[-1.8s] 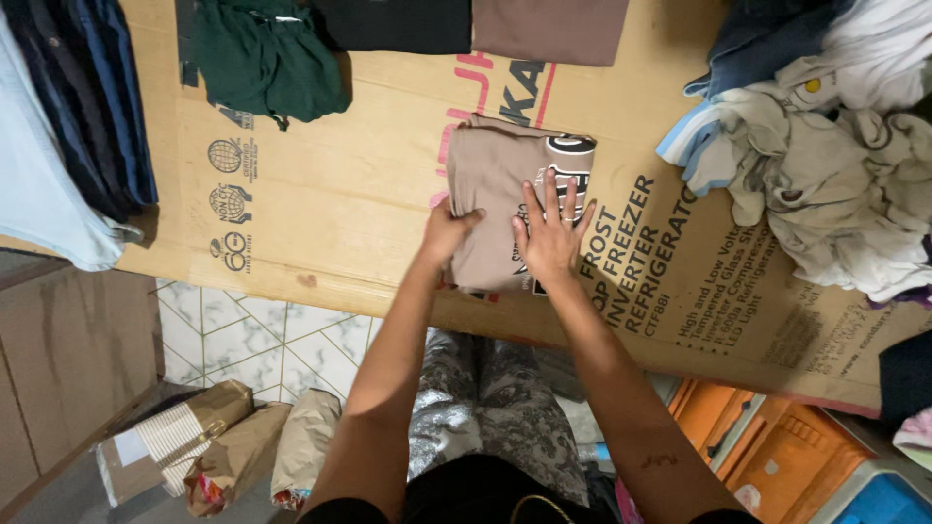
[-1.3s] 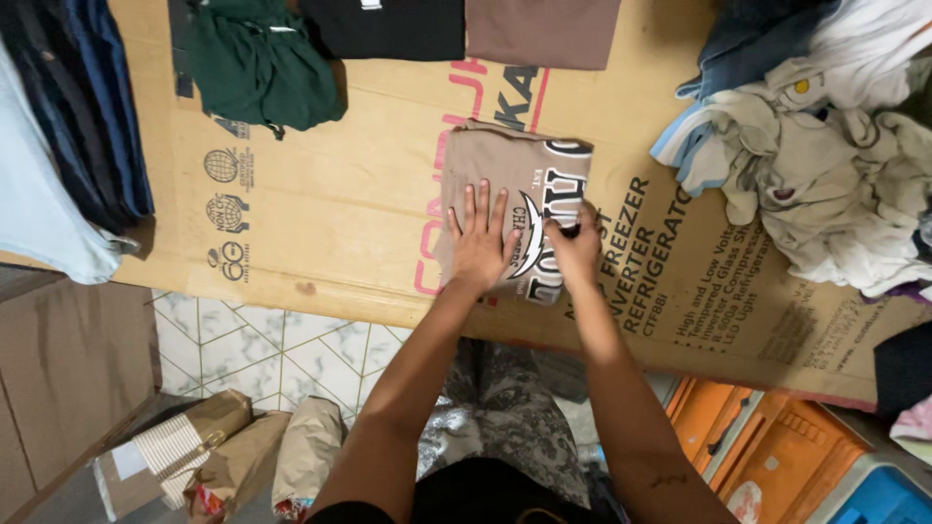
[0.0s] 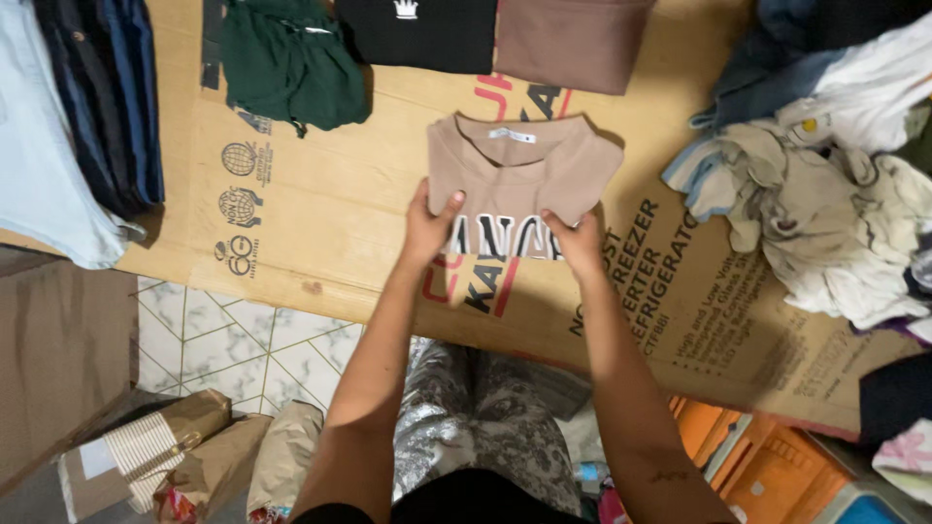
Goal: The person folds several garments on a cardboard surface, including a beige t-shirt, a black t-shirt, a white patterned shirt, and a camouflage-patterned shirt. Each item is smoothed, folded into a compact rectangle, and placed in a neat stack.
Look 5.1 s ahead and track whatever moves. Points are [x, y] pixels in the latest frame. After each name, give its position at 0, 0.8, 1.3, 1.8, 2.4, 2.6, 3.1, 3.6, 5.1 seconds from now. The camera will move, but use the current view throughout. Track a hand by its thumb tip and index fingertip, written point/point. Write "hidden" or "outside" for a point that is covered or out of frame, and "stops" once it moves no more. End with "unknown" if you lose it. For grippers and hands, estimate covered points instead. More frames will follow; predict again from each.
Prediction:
beige lettered t-shirt: [517, 186] [461, 183] [461, 183] [461, 183] [389, 147] [391, 107] outside outside outside
black t-shirt with crown logo: [417, 29] outside outside [441, 171] [457, 173] [464, 137] outside outside outside
white patterned shirt: [830, 221] [830, 221] [830, 221] [830, 221] [830, 221] [830, 221] [830, 221] [830, 221] [866, 261]
left hand: [461, 192]/[448, 178] [374, 45]/outside outside [420, 192]/[394, 172] [422, 184]/[399, 173] [423, 156]/[403, 129] outside outside [735, 282]/[740, 253]
right hand: [546, 213]/[560, 198] [485, 59]/[488, 28] [448, 0]/outside [487, 194]/[511, 175] [495, 199]/[522, 181] [498, 173]/[525, 151] [494, 1]/outside [452, 21]/outside [849, 258]/[867, 260]

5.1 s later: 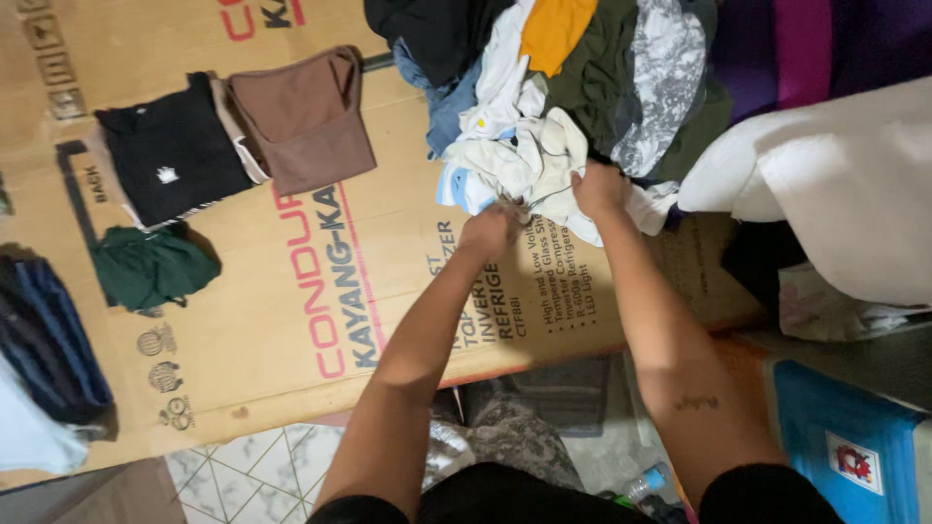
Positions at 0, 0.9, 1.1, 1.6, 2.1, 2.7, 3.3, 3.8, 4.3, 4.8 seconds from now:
white patterned shirt: [542, 169] outside [160, 512] outside outside outside [271, 452] outside [168, 513] [200, 490]
left hand: [516, 233]/[510, 213] [194, 222]/[129, 156] [149, 217]/[215, 187] [222, 302]/[290, 258] [295, 266]/[322, 229] [263, 291]/[334, 268] [305, 270]/[314, 234] [196, 248]/[257, 256] [122, 279]/outside [116, 261]/[89, 231]
right hand: [566, 175]/[584, 169] [470, 173]/[451, 106] [437, 158]/[460, 129] [387, 252]/[393, 186] [383, 298]/[365, 233] [395, 235]/[400, 195] [443, 203]/[413, 192] [429, 202]/[434, 165] [398, 217]/[379, 198] [432, 245]/[424, 210]

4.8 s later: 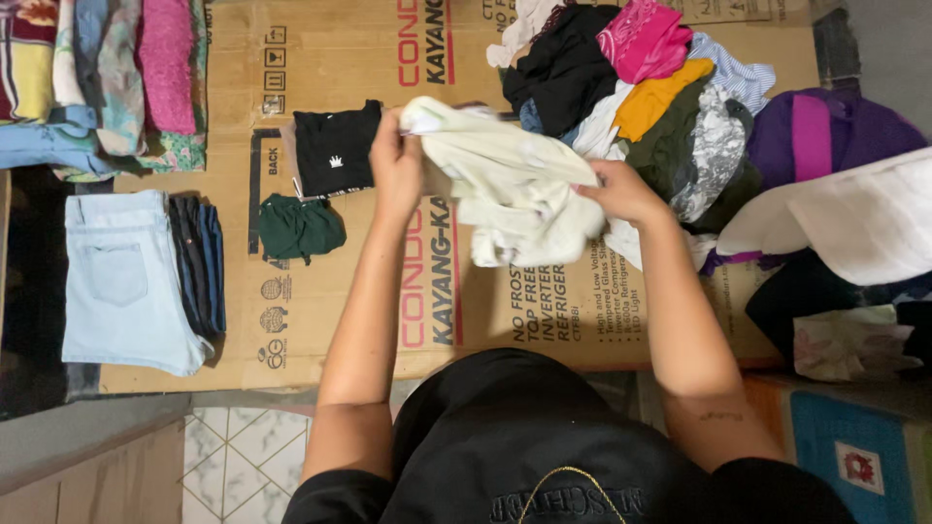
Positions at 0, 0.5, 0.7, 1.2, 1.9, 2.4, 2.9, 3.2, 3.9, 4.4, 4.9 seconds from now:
white patterned shirt: [513, 183] [519, 202] [525, 200] [533, 181] [489, 136] [545, 231] [508, 208] [480, 197] [481, 150] [551, 111] [516, 189]
left hand: [416, 135]/[417, 114] [526, 198]/[528, 175] [522, 185]/[538, 179] [475, 144]/[482, 141] [430, 72]/[388, 41] [542, 239]/[540, 214] [469, 179]/[474, 161] [484, 134]/[487, 105] [503, 89]/[488, 39] [324, 114]/[333, 86] [536, 155]/[522, 66]
right hand: [570, 189]/[564, 173] [535, 195]/[508, 146] [546, 185]/[519, 140] [591, 139]/[608, 115] [570, 163]/[565, 146] [540, 168]/[533, 172] [565, 213]/[577, 155] [497, 217]/[509, 176] [494, 213]/[529, 168] outside [521, 130]/[521, 102]

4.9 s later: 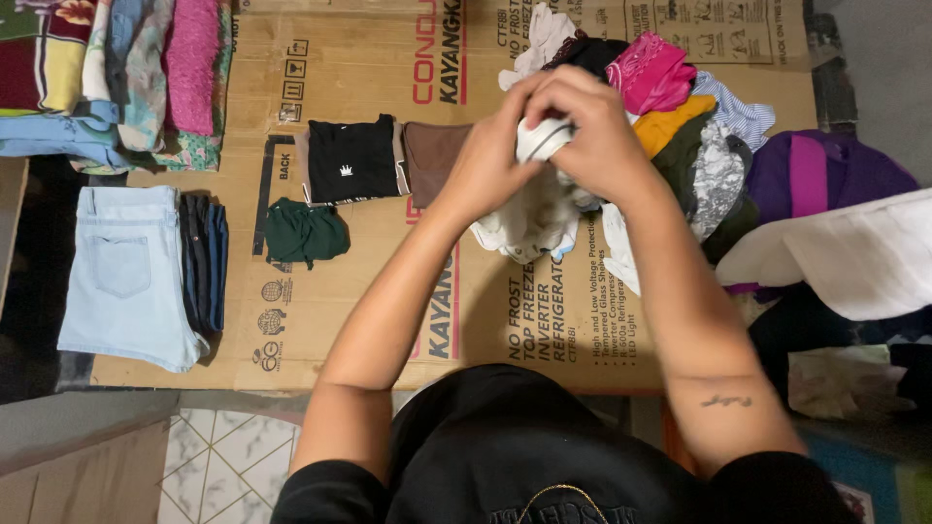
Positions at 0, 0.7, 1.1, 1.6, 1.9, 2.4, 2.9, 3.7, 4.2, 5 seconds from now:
white patterned shirt: [533, 196] [490, 227] [491, 202] [482, 195] [489, 198] [470, 192] [504, 169] [521, 198] [517, 221] [518, 238]
left hand: [554, 165]/[546, 82] [485, 182]/[458, 116] [430, 104]/[455, 105] [424, 158]/[400, 93] [407, 112]/[382, 68] [500, 81]/[494, 49] [515, 195]/[511, 173] [492, 181]/[481, 152] [519, 198]/[498, 164] [524, 194]/[507, 167]
right hand: [540, 142]/[543, 115] [542, 167]/[535, 149] [540, 243]/[541, 224] [584, 189]/[584, 158] [597, 172]/[612, 146] [489, 189]/[485, 176] [526, 147]/[520, 116] [585, 169]/[588, 161] [539, 194]/[540, 180] [536, 201]/[532, 187]

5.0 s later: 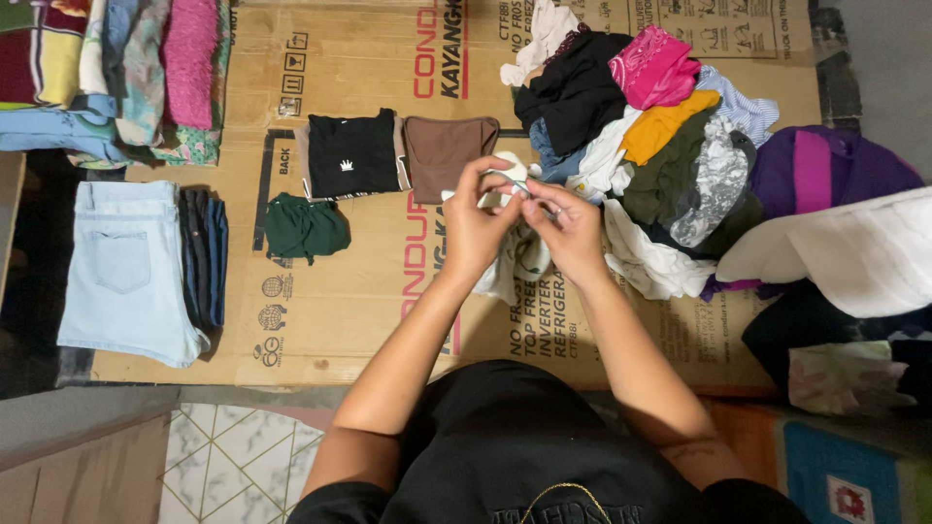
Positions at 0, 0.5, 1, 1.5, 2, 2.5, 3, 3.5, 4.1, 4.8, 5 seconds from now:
white patterned shirt: [515, 240] [504, 225] [495, 212] [516, 240] [516, 250] [517, 243] [518, 251] [511, 256] [499, 252] [504, 238] [510, 239]
left hand: [521, 196]/[504, 168] [494, 169]/[483, 149] [490, 168]/[468, 155] [504, 202]/[503, 197] [518, 227]/[515, 212] [513, 211]/[503, 196] [512, 216]/[498, 187] [505, 213]/[487, 200] [491, 201]/[484, 197] [480, 187]/[473, 180] [501, 221]/[503, 218]
right hand: [533, 203]/[529, 188] [534, 188]/[534, 180] [534, 195]/[531, 184] [533, 207]/[534, 189] [525, 217]/[529, 193] [534, 207]/[535, 189] [528, 213]/[528, 197] [517, 219]/[517, 203] [512, 253]/[509, 243] [526, 227]/[521, 219] [545, 201]/[529, 194]

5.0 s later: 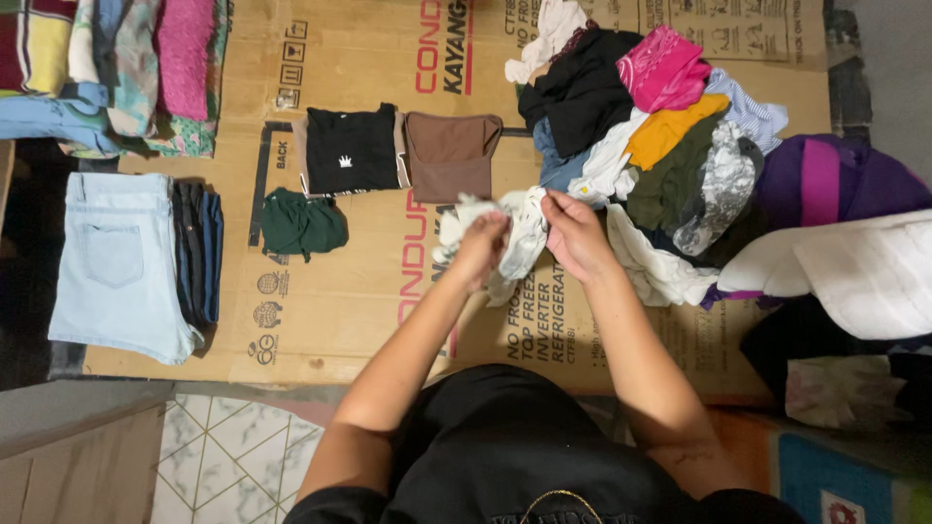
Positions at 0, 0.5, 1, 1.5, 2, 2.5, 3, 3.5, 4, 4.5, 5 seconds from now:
white patterned shirt: [513, 236] [521, 243] [521, 251] [520, 253] [517, 255] [515, 259] [516, 263] [508, 262] [503, 260] [511, 251] [507, 251]
left hand: [503, 217]/[505, 214] [511, 237]/[510, 236] [517, 232]/[512, 216] [520, 232]/[498, 204] [518, 236]/[503, 206] [515, 232]/[500, 208] [520, 228]/[500, 210] [501, 211]/[492, 198] [495, 210]/[486, 190] [489, 225]/[481, 201] [483, 245]/[475, 241]
right hand: [549, 199]/[533, 192] [550, 207]/[546, 206] [547, 224]/[554, 224] [536, 225]/[537, 223] [530, 226]/[529, 224] [531, 229]/[528, 228] [527, 228]/[524, 223] [518, 248]/[514, 242] [538, 253]/[522, 247] [547, 235]/[537, 224] [556, 231]/[545, 221]

